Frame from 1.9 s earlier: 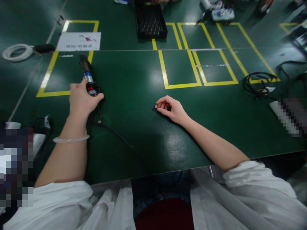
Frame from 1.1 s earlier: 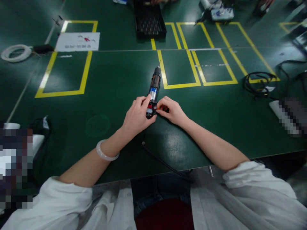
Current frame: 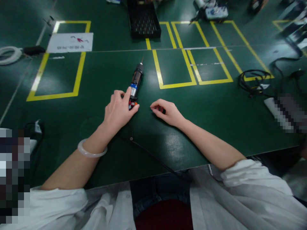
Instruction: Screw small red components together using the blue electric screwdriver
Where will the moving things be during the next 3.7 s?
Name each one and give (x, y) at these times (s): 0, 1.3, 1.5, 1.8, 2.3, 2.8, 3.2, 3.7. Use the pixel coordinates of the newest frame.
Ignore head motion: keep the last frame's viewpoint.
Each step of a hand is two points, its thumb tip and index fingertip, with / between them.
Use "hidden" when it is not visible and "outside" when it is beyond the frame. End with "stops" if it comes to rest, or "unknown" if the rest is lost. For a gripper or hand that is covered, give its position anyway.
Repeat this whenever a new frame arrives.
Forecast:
black and blue electric screwdriver: (135, 85) (62, 77) stops
small red switch component: (134, 104) (61, 87) (86, 84) (145, 106) (152, 110) stops
left hand: (137, 106)/(130, 88) (66, 86)/(58, 86) (88, 82)/(89, 81) (147, 105)/(149, 96) (151, 104)/(151, 110) (154, 112)/(150, 108) (153, 110)/(150, 107) (153, 112)/(150, 105)

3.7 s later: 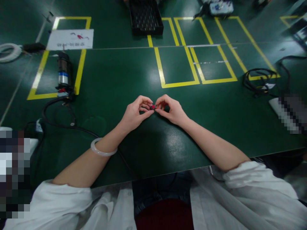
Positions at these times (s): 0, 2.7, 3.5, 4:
black and blue electric screwdriver: (64, 74) hidden (151, 91) (151, 91)

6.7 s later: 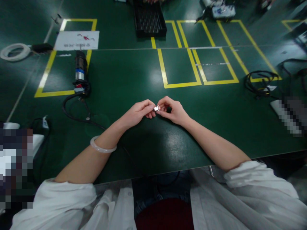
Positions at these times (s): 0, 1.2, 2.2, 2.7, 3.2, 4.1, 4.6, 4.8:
black and blue electric screwdriver: (81, 72) (81, 72) (81, 72) (80, 71) (89, 74) (138, 91) stops
small red switch component: (157, 109) (155, 108) (157, 107) (156, 108) (156, 108) (150, 107) (148, 108) (147, 107)
left hand: (157, 107)/(155, 111) (156, 112)/(154, 105) (140, 95)/(138, 88) (97, 92)/(81, 85) (109, 97)/(94, 83) (145, 114)/(142, 94) stops
right hand: (156, 113)/(158, 108) (158, 111)/(157, 107) (158, 110)/(157, 107) (157, 111)/(157, 108) (157, 111)/(158, 107) (151, 110)/(153, 106) (150, 110)/(151, 110) (150, 110)/(148, 109)

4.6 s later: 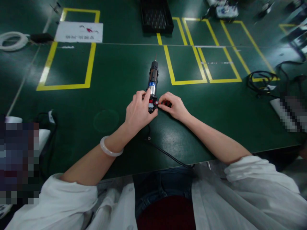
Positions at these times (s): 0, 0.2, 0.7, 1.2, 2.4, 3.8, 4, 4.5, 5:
black and blue electric screwdriver: (153, 84) (153, 85) (154, 83) (153, 82) hidden (73, 62) stops
small red switch component: (157, 103) (156, 103) (154, 103) (151, 103) hidden (145, 87) (163, 104) stops

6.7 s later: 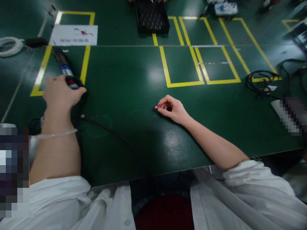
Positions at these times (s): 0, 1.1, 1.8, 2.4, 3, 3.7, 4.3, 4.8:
black and blue electric screwdriver: (66, 68) (152, 86) (156, 88) (156, 87) (108, 74) (72, 70) stops
small red switch component: (156, 107) (158, 105) (156, 107) (154, 106) (108, 92) (75, 83) (149, 105) (157, 111)
left hand: (100, 91)/(76, 78) (152, 112)/(148, 92) (153, 114)/(151, 94) (156, 108)/(151, 90) (115, 93)/(102, 78) (83, 82)/(73, 83) (149, 101)/(152, 96) (156, 105)/(155, 111)

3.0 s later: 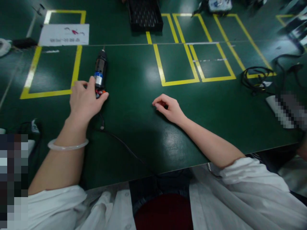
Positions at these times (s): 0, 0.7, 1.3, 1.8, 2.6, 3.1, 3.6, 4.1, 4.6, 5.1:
black and blue electric screwdriver: (99, 75) (61, 71) stops
small red switch component: (101, 93) (66, 84) (143, 105) (151, 110) (152, 108) stops
left hand: (108, 94)/(95, 79) (74, 84)/(64, 85) (143, 101)/(147, 95) (150, 105)/(150, 111) (151, 107)/(150, 109) (152, 111)/(149, 105) (152, 112)/(148, 106) (152, 111)/(149, 107) (131, 93)/(131, 91) (86, 91)/(64, 81)
right hand: (156, 105)/(153, 106) (155, 106)/(153, 107) (151, 112)/(150, 107) (150, 114)/(152, 109) (151, 112)/(150, 108) (151, 111)/(151, 107) stops

